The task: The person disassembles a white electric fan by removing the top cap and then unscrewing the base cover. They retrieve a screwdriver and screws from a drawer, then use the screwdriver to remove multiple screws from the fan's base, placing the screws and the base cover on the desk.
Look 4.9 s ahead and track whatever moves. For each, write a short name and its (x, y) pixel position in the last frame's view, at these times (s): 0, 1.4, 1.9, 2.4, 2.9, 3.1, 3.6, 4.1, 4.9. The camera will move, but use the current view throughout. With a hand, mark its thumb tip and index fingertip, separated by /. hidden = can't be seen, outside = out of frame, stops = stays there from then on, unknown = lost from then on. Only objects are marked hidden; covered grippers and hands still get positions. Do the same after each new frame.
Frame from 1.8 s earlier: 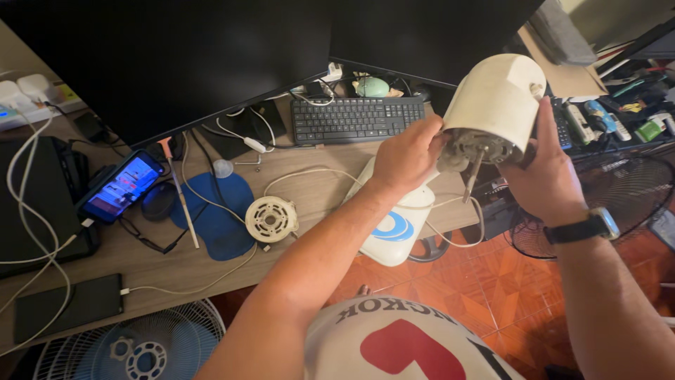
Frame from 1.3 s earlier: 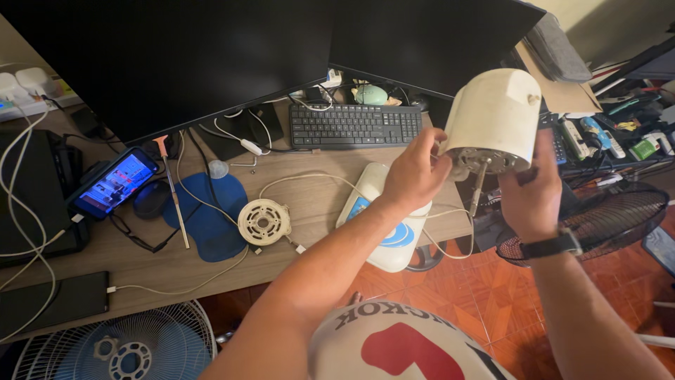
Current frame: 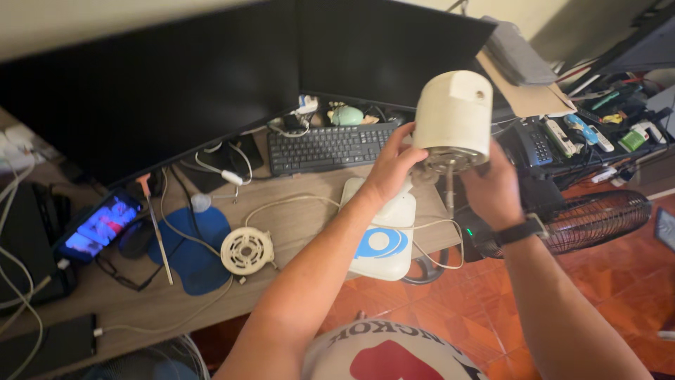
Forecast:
white fan motor cover: (455, 114) (477, 68) outside (362, 106) (200, 316) outside outside outside outside
white fan body with base and motor: (399, 206) (388, 197) stops
red and black screwdriver: hidden (487, 174) (505, 171) (536, 166) (377, 294) (358, 300) (308, 316) (248, 335) (398, 241)
left hand: (424, 152)/(421, 124) (444, 73)/(444, 86) (420, 10)/(408, 13) (343, 150)/(313, 138) (210, 366)/(180, 363) outside outside (260, 352)/(239, 333) (412, 263)/(395, 261)
right hand: (458, 160)/(466, 130) (480, 123)/(478, 89) (498, 80)/(498, 33) (554, 95)/(541, 67) (326, 291)/(295, 279) (264, 358)/(240, 346) outside outside (402, 255)/(392, 242)

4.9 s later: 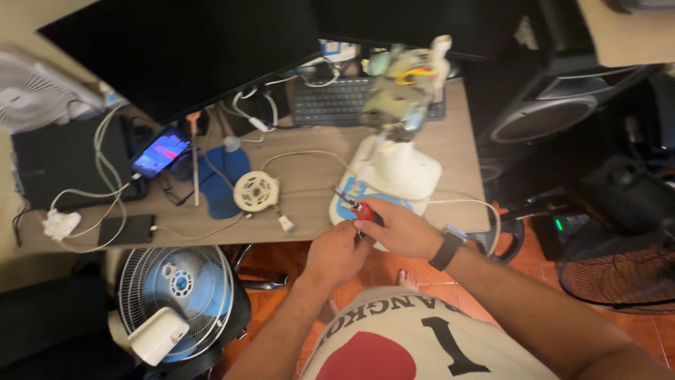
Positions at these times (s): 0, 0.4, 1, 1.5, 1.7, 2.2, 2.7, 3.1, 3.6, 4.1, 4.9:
white fan body with base and motor: (393, 160) (391, 161) (394, 154) (416, 142) (418, 139) (408, 152) (394, 148) (393, 148) (392, 143) (402, 132) hidden
red and black screwdriver: (362, 211) (459, 202) (472, 187) (525, 140) (535, 132) (507, 144) (473, 133) (468, 142) (474, 153) (514, 194) outside
left hand: (374, 238)/(364, 232) (421, 156)/(398, 141) (414, 146)/(397, 144) (400, 129)/(395, 126) (402, 127)/(402, 125) (383, 143)/(396, 144) (370, 143)/(387, 143) (366, 143)/(380, 152) (373, 153)/(364, 159) (429, 152)/(428, 140) outside
right hand: (359, 227)/(358, 212) (454, 214)/(457, 213) (467, 196)/(468, 193) (509, 151)/(508, 151) (518, 141)/(519, 142) (490, 154)/(497, 153) (458, 145)/(471, 144) (458, 151)/(465, 151) (458, 155)/(465, 160) (496, 200)/(495, 192) outside

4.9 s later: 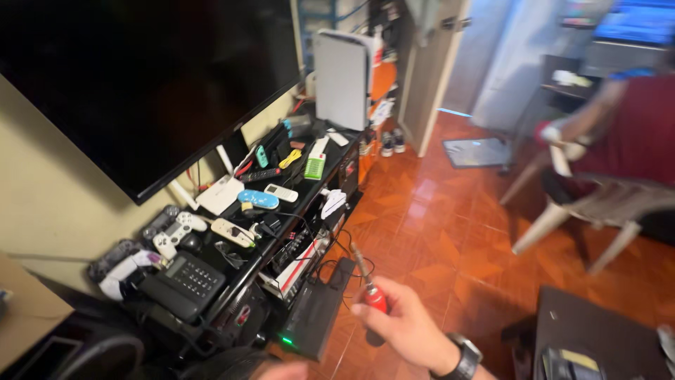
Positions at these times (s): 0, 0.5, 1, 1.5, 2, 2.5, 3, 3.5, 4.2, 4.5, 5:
red and black screwdriver: (374, 298) (428, 123) (404, 47) (367, 38) (369, 27) (373, 14) (380, 18) (336, 19) (357, 39) (375, 49) (375, 33)
plastic drawer of cables and odds and ends: hidden hidden (345, 35) (345, 35) (354, 17) (374, 2) outside (355, 7) (343, 7) stops
plastic drawer with tins of screws: hidden hidden (351, 46) (351, 46) (351, 46) (351, 46) (351, 46) (351, 46) (360, 41) (367, 46) (372, 26)
left hand: (311, 373)/(309, 359) (400, 126)/(397, 124) (404, 37)/(404, 39) (371, 37)/(374, 40) (371, 22)/(365, 25) (375, 13)/(372, 11) (378, 17)/(376, 15) (342, 11)/(331, 20) (359, 34)/(356, 41) (376, 46)/(371, 49) (375, 32)/(367, 32)
right hand: (356, 307)/(359, 307) (415, 129)/(415, 128) (403, 56)/(397, 54) (363, 5)/(357, 11) outside/(361, 1) (400, 5)/(389, 13) (405, 17)/(398, 22) (365, 11)/(360, 10) (382, 16)/(380, 16) (394, 23)/(396, 22) (384, 10)/(382, 9)

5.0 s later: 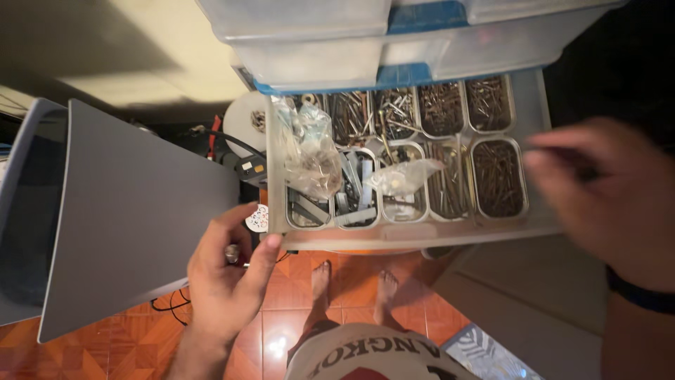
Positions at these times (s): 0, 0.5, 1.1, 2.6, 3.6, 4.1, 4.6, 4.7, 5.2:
red and black screwdriver: (233, 254) (317, 184) (323, 211) (284, 235) (283, 235) (297, 230) stops
crumpled clear plastic bag of hardware: (308, 150) (305, 151) (307, 174) (314, 171) (318, 171) (325, 167) stops
left hand: (278, 235)/(257, 209) (321, 191)/(307, 193) (312, 220)/(297, 218) (348, 229)/(336, 222) (346, 225)/(335, 221) (356, 223)/(348, 215) (354, 227)/(347, 218) stops
right hand: (529, 159)/(536, 147) (441, 124)/(423, 105) (429, 110)/(410, 92) (313, 128)/(313, 124) (343, 139)/(328, 96) (315, 122)/(325, 101) (322, 124)/(316, 94) (315, 127)/(310, 100) (322, 128)/(327, 102)

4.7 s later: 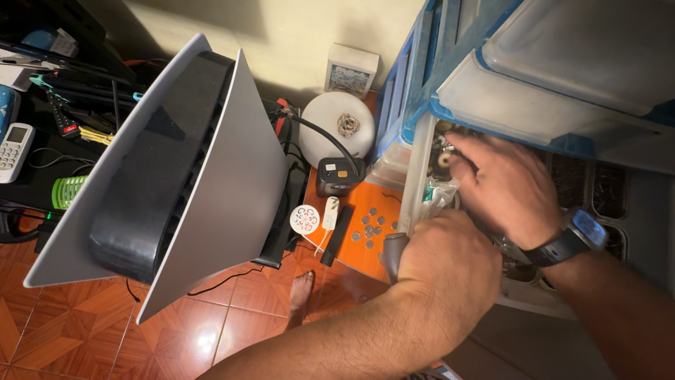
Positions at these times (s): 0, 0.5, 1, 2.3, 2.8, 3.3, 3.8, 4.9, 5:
red and black screwdriver: (395, 251) (392, 253) (386, 255) (378, 257) (384, 258) (389, 256) (484, 241) (497, 290) (502, 284)
crumpled clear plastic bag of hardware: (440, 197) (438, 199) (440, 201) (434, 198) (435, 198) (440, 199) (452, 197) (452, 213) (452, 213)
small metal screw: hidden hidden hidden hidden hidden (469, 157) (524, 234) (613, 202) (595, 201)
left hand: (469, 272)/(454, 257) (466, 273)/(453, 260) (462, 268)/(447, 257) (457, 263)/(440, 251) (467, 268)/(449, 257) (469, 265)/(450, 256) (472, 247)/(468, 229) (507, 299)/(497, 266) (510, 294)/(500, 265)
right hand: (451, 159)/(447, 130) (449, 160)/(455, 136) (477, 187)/(481, 155) (462, 175)/(446, 146) (433, 160)/(431, 150) (460, 159)/(460, 156) (545, 230)/(538, 229) (621, 208)/(602, 194) (599, 207)/(583, 199)

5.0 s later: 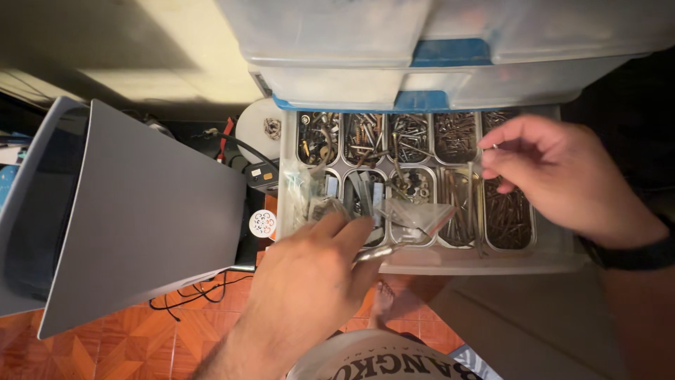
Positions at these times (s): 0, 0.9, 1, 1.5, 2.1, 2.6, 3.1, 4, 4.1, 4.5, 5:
red and black screwdriver: (367, 254) (393, 251) (391, 251) (388, 248) (396, 244) (389, 244) (366, 236) (308, 217) (302, 215) (304, 225) (292, 245)
left hand: (375, 263)/(365, 236) (384, 260)/(367, 246) (384, 259)/(368, 245) (382, 267)/(364, 244) (370, 253)/(367, 244) (393, 270)/(364, 241) (395, 161)/(400, 122) (389, 175)/(352, 142) (384, 181)/(352, 145) (375, 194)/(356, 156) (375, 229)/(368, 220)
right hand: (492, 155)/(482, 149) (458, 155)/(430, 141) (455, 166)/(425, 147) (436, 143)/(426, 132) (440, 137)/(431, 145) (432, 138)/(430, 125) (448, 145)/(442, 127) (458, 154)/(438, 112) (439, 148)/(420, 109) (374, 142)/(360, 121) (362, 168)/(326, 139)

